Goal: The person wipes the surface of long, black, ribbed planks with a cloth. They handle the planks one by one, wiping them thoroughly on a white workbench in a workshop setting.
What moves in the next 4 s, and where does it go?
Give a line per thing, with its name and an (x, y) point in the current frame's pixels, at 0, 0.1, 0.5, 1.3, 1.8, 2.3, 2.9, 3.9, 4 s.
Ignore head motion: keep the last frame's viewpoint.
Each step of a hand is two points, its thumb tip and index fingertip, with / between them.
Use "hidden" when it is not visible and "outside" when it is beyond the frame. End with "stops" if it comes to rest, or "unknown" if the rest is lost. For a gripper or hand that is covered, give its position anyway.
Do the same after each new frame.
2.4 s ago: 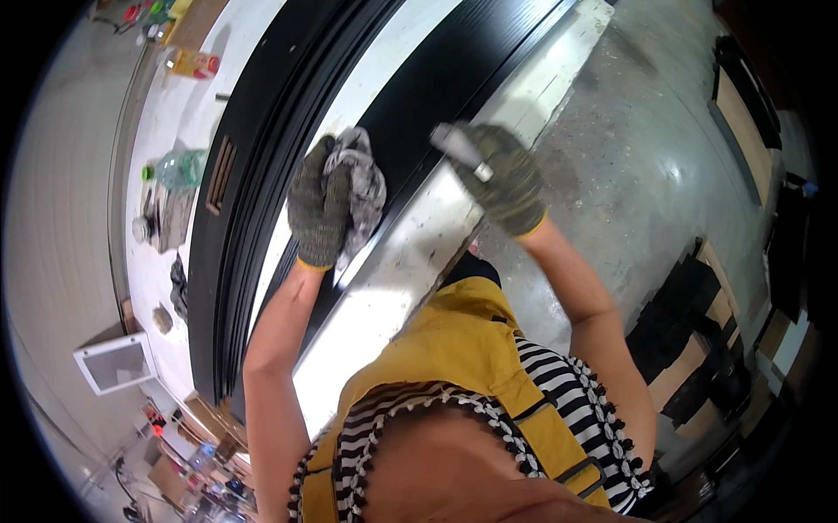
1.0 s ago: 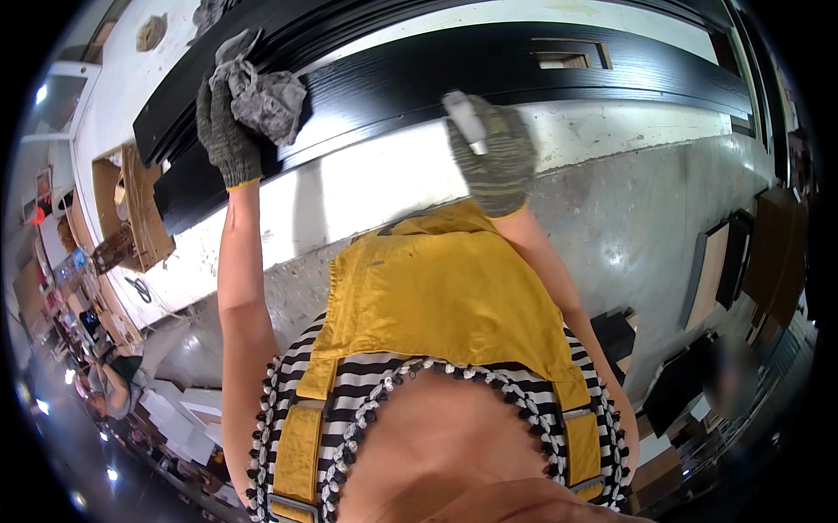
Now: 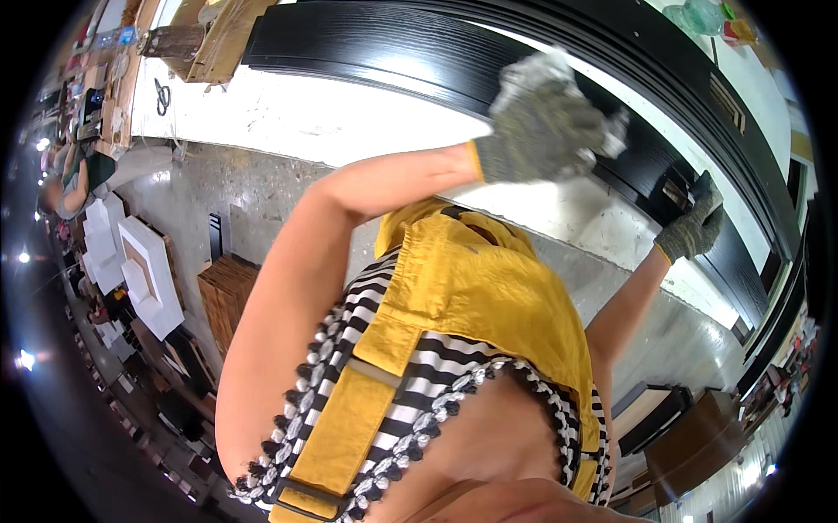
grey wiping cloth: (543, 85) (494, 68) (268, 54) (358, 32) (571, 107) (687, 196) (692, 179) (749, 271) (754, 283)
small dark sanding pad: (702, 186) (701, 185) (701, 180) (699, 188) (696, 188) (713, 204) (682, 119) (739, 200) (739, 201)
left hand: (585, 162)/(597, 136) (531, 122)/(537, 93) (274, 38)/(272, 21) (384, 26)/(386, 3) (588, 119)/(610, 88) (691, 200)/(697, 166) (668, 122)/(669, 106) (730, 183)/(725, 177) (728, 183)/(724, 174)
right hand: (710, 190)/(711, 187) (710, 188)/(710, 185) (703, 181)/(709, 182) (705, 188)/(702, 177) (691, 188)/(699, 188) (705, 214)/(722, 209) (673, 170)/(694, 162) (742, 260)/(748, 259) (752, 275)/(756, 277)

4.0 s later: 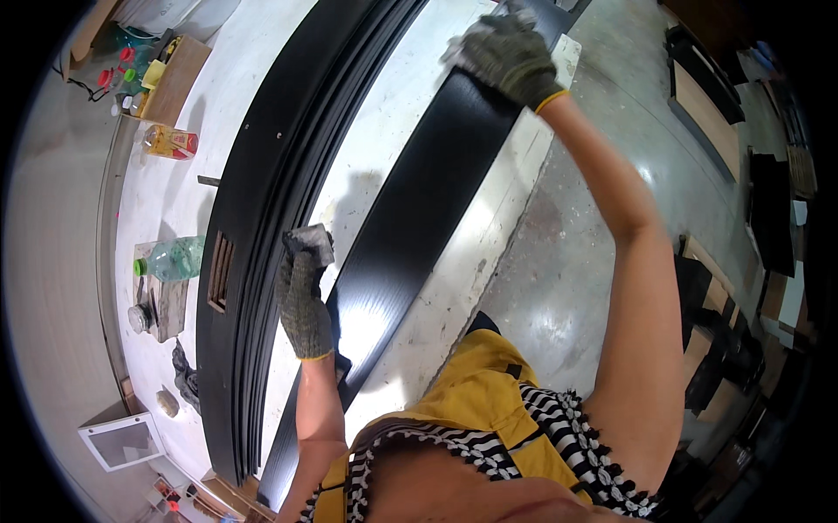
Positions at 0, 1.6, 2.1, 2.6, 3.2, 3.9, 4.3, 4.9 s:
grey wiping cloth: (482, 42) hidden (370, 277) (460, 337) (468, 336) (489, 333) (489, 332) (496, 332)
small dark sanding pad: (309, 245) (329, 241) (309, 224) (433, 315) (414, 347) stops
long black plank with slot: (351, 337) (351, 337) (351, 337) (351, 337) (351, 337) (336, 361) (326, 368) (321, 370)
left hand: (300, 258)/(304, 238) (317, 255)/(318, 234) (293, 236)/(315, 219) (427, 323)/(421, 288) (421, 364)/(404, 331) (361, 403)/(333, 375) (342, 438)/(333, 400) (316, 435)/(314, 400)
right hand: (468, 54)/(472, 39) outside/(541, 0) (379, 334)/(367, 324) (488, 341)/(489, 328) (491, 334)/(484, 320) (513, 323)/(505, 314) (512, 325)/(507, 312) (524, 318)/(516, 307)

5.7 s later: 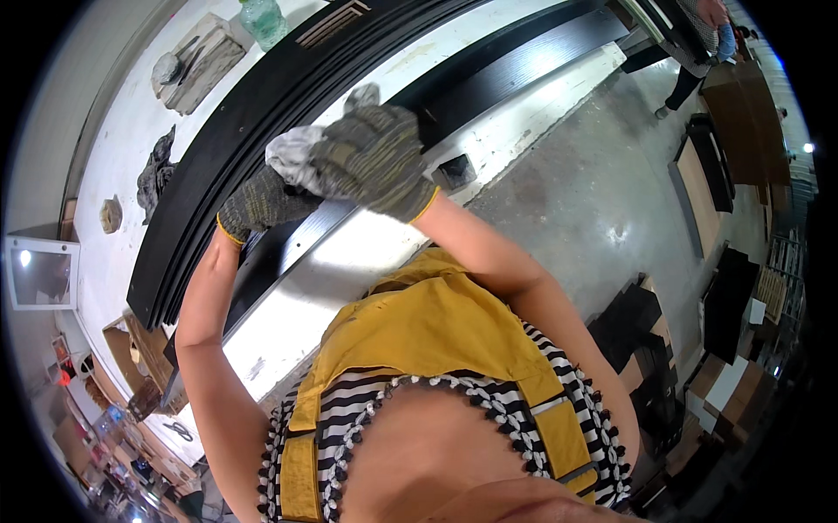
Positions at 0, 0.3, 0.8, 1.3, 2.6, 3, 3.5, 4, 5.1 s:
grey wiping cloth: (309, 150) (478, 44) (342, 131) (523, 37) (596, 16) (605, 28) (583, 22) (412, 100) (415, 127)
long black plank with slot: (360, 150) (353, 158) (348, 169) (346, 163) (320, 190) (314, 205) (345, 172) (356, 161) (333, 182)
left hand: (315, 210)/(328, 169) (316, 207)/(336, 165) (319, 204)/(340, 171) (315, 202)/(338, 172) (288, 260)/(302, 231) (283, 261)/(295, 234) (322, 221)/(340, 200) (294, 259)/(288, 221) (271, 274)/(265, 242)
right hand: (326, 163)/(322, 138) (493, 40)/(494, 28) (378, 140)/(371, 120) (533, 16)/(536, 10) (608, 10)/(607, 1) (633, 27)/(635, 27) (583, 17)/(581, 5) (415, 106)/(408, 83) (351, 168)/(337, 125)

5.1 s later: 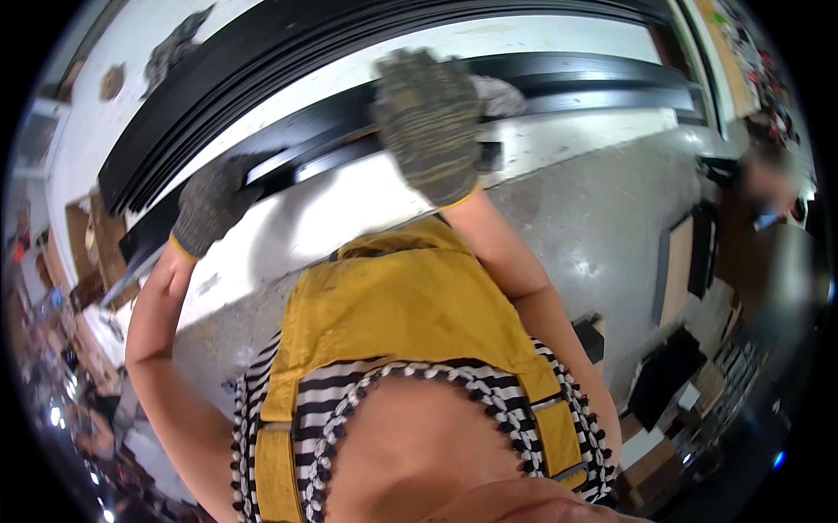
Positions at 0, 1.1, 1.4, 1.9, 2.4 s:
grey wiping cloth: (478, 94) (336, 113) (409, 85) (434, 92) (180, 199)
long black plank with slot: (354, 115) (307, 148) (350, 131) (342, 134) (381, 103)
left hand: (261, 188)/(266, 152) (254, 186)/(248, 164) (277, 142)/(274, 115) (126, 233)/(126, 223) (135, 218)/(121, 228)
right hand: (392, 107)/(400, 58) (352, 127)/(330, 94) (417, 85)/(403, 53) (425, 86)/(419, 46) (167, 203)/(139, 187)

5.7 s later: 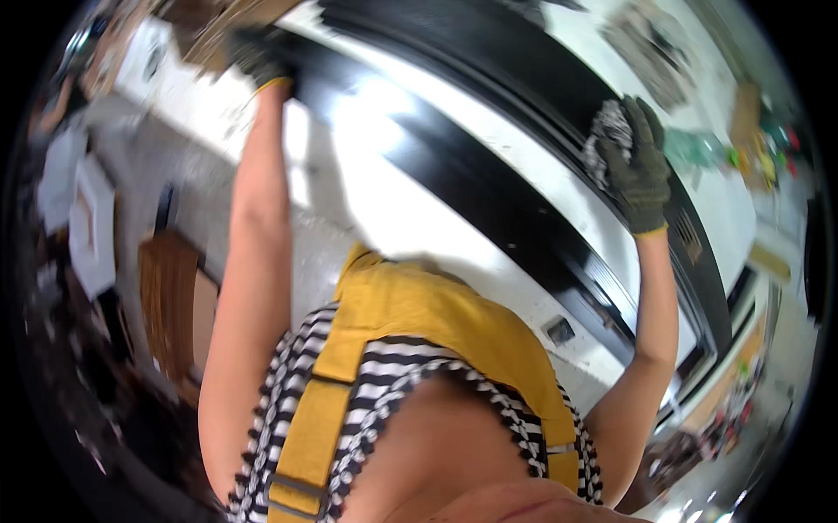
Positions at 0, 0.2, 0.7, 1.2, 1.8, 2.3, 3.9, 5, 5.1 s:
grey wiping cloth: (606, 141) (656, 190) (710, 148) (724, 150) (720, 141) (707, 151) (287, 69) (333, 66) (285, 43)
long black plank with slot: (570, 255) (566, 258) (569, 250) (581, 261) (556, 222) (543, 208) (567, 221) (577, 231) (574, 234)
green plastic bottle: (697, 150) (697, 150) (697, 150) (687, 144) (688, 136) (724, 113) (564, 73) stops
left hand: (275, 32)/(268, 33) (274, 37)/(264, 49) (266, 29)/(265, 41) (264, 25)/(256, 25) (264, 20)/(263, 20) (258, 22)/(274, 24) (303, 18)/(275, 8) (301, 22)/(275, 9) (300, 18)/(280, 5)
right hand: (603, 137)/(628, 98) (656, 170)/(678, 147) (719, 133)/(734, 121) (723, 135)/(736, 134) (717, 127)/(724, 121) (703, 142)/(712, 135) (297, 65)/(268, 47) (350, 59)/(329, 49) (298, 35)/(285, 28)

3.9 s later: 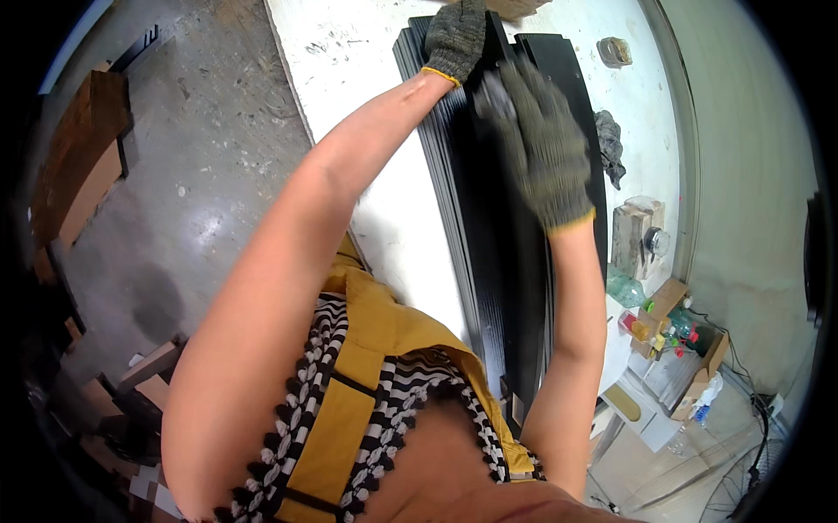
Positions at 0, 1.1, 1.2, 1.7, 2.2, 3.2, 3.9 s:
grey wiping cloth: (495, 99) (519, 137) (505, 72) (519, 123) (524, 119) (515, 67) (535, 186)
long black plank with slot: (521, 327) (524, 337) (524, 339) (524, 337) (524, 337) (525, 345) (520, 351)
left hand: (468, 24)/outside (463, 24)/outside (470, 24)/(476, 0) (465, 27)/outside (468, 27)/outside (481, 23)/(489, 2) (474, 17)/outside
right hand: (505, 108)/(507, 68) (532, 145)/(536, 129) (519, 81)/(523, 68) (523, 123)/(531, 104) (525, 113)/(528, 99) (523, 54)/(526, 45) (541, 173)/(545, 151)

